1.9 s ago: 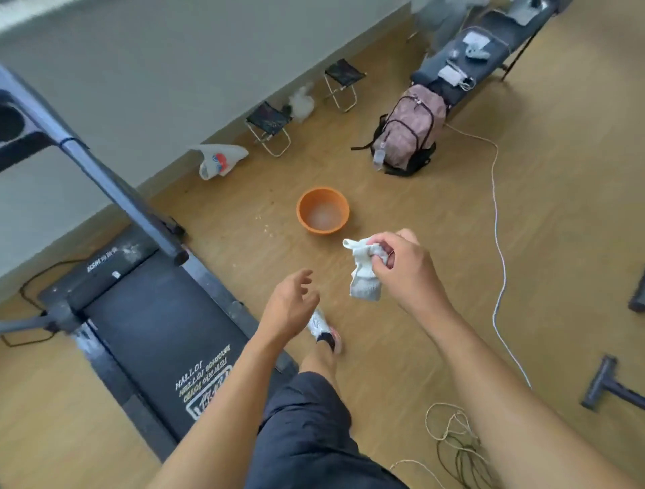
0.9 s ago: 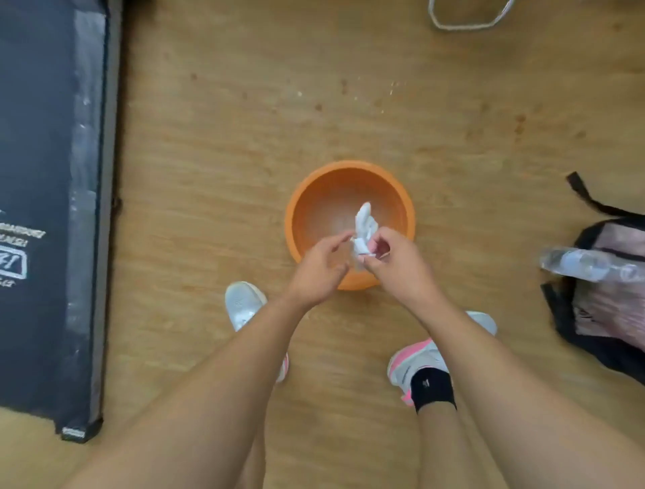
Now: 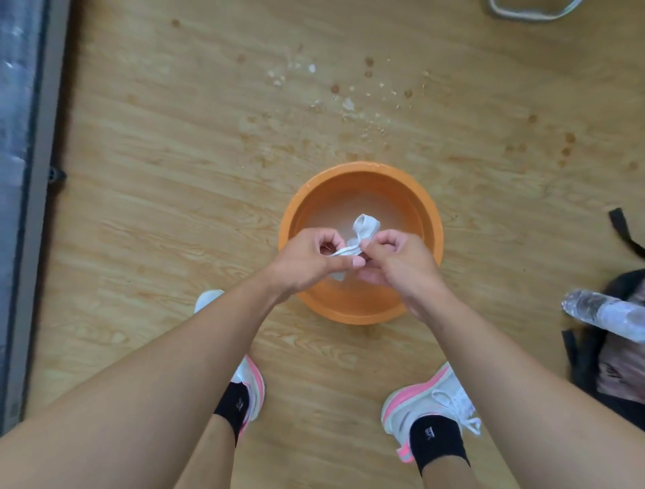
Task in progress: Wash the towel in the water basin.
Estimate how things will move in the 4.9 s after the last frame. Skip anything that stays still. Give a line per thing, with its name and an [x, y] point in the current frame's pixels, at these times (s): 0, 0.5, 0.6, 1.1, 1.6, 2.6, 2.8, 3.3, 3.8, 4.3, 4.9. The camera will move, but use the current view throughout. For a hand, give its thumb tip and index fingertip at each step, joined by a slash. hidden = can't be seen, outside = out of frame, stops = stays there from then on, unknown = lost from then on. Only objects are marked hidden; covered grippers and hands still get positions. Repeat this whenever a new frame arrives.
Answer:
small white towel: [356, 240] [350, 254] [352, 260] [371, 259] [362, 246] [363, 236] [357, 238] [354, 255] [358, 240] [364, 259] [349, 260]
left hand: [365, 263]/[344, 258] [338, 278]/[370, 273] [340, 271]/[365, 271] [327, 260]/[317, 258] [325, 281]/[339, 256] [349, 234]/[349, 239] [334, 242]/[339, 225] [350, 226]/[361, 237] [324, 236]/[330, 226] [353, 235]/[363, 249] [330, 231]/[351, 243]
right hand: [364, 244]/[363, 251] [359, 267]/[363, 259] [357, 268]/[357, 264] [425, 255]/[409, 257] [401, 294]/[382, 278] [380, 234]/[380, 234] [384, 237]/[384, 229] [353, 221]/[356, 232] [367, 214]/[378, 223] [359, 222]/[363, 235] [337, 232]/[351, 244]

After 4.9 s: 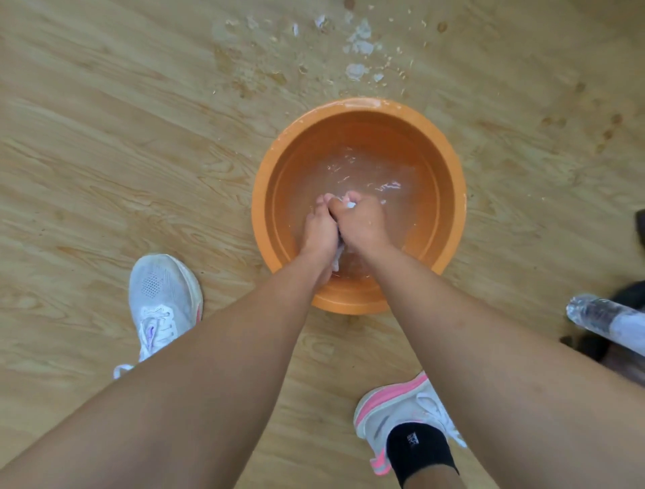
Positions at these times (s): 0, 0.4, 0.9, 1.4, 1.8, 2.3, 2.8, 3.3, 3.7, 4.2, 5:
small white towel: [341, 234] [354, 216] [348, 196] [347, 209] [354, 189] [343, 214] [364, 196] [350, 215] [352, 207] [354, 194] [367, 213]
left hand: [320, 193]/[345, 213] [339, 199]/[338, 214] [319, 189]/[330, 194] [310, 208]/[304, 204] [329, 179]/[346, 201] [311, 213]/[308, 226] [337, 180]/[354, 207] [329, 200]/[331, 224] [332, 203]/[351, 229] [334, 182]/[334, 203] [344, 192]/[359, 213]
right hand: [328, 196]/[346, 213] [348, 157]/[369, 185] [330, 195]/[343, 209] [376, 159]/[381, 192] [333, 170]/[345, 195] [348, 161]/[368, 184] [336, 183]/[342, 201] [355, 172]/[362, 193] [333, 197]/[338, 216] [356, 166]/[363, 187] [338, 172]/[357, 183]

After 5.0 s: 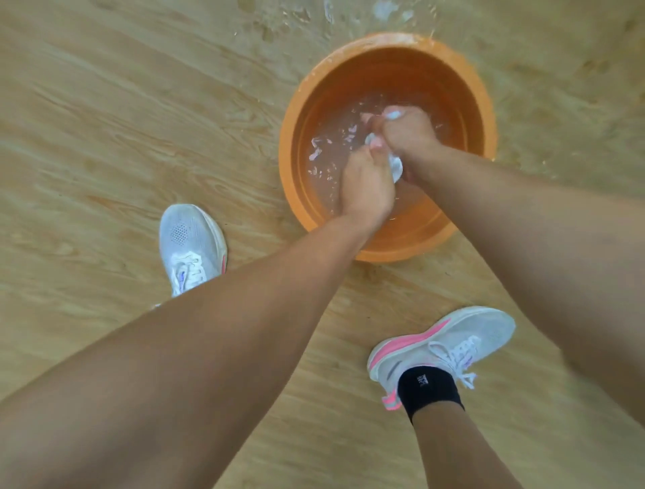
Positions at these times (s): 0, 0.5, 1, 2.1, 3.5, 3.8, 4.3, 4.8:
small white towel: [391, 161] [368, 156] [398, 162] [385, 156] hidden [392, 218] [342, 161] [334, 130]
left hand: [369, 138]/[383, 162] [330, 147]/[324, 129] [382, 147]/[393, 161] [332, 131]/[327, 149] [302, 216]/[290, 198] [301, 184]/[297, 170] [373, 153]/[359, 151] [358, 107]/[352, 161]
right hand: [362, 120]/[382, 131] [384, 131]/[404, 130] [376, 127]/[396, 147] [424, 108]/[421, 151] [385, 129]/[386, 128] [382, 145]/[386, 146] [438, 180]/[394, 179] [417, 183]/[415, 184]

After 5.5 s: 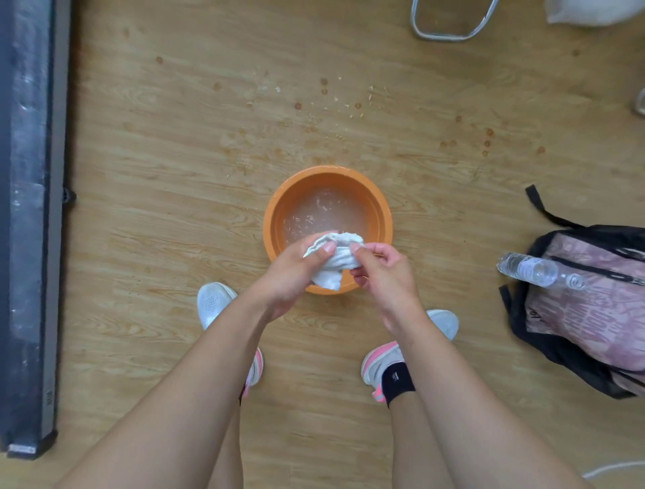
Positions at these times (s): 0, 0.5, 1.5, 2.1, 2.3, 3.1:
small white towel: [334, 257] [340, 254] [317, 262] [320, 267] [316, 265] [324, 277]
left hand: [338, 244]/[344, 241] [323, 232]/[319, 226] [280, 244]/[339, 253] [306, 227]/[335, 237] [313, 242]/[329, 235] [297, 259]/[319, 256]
right hand: [351, 244]/[357, 249] [351, 236]/[339, 231] [319, 261]/[304, 259] [321, 240]/[304, 241] [358, 234]/[325, 242] [346, 225]/[334, 215]

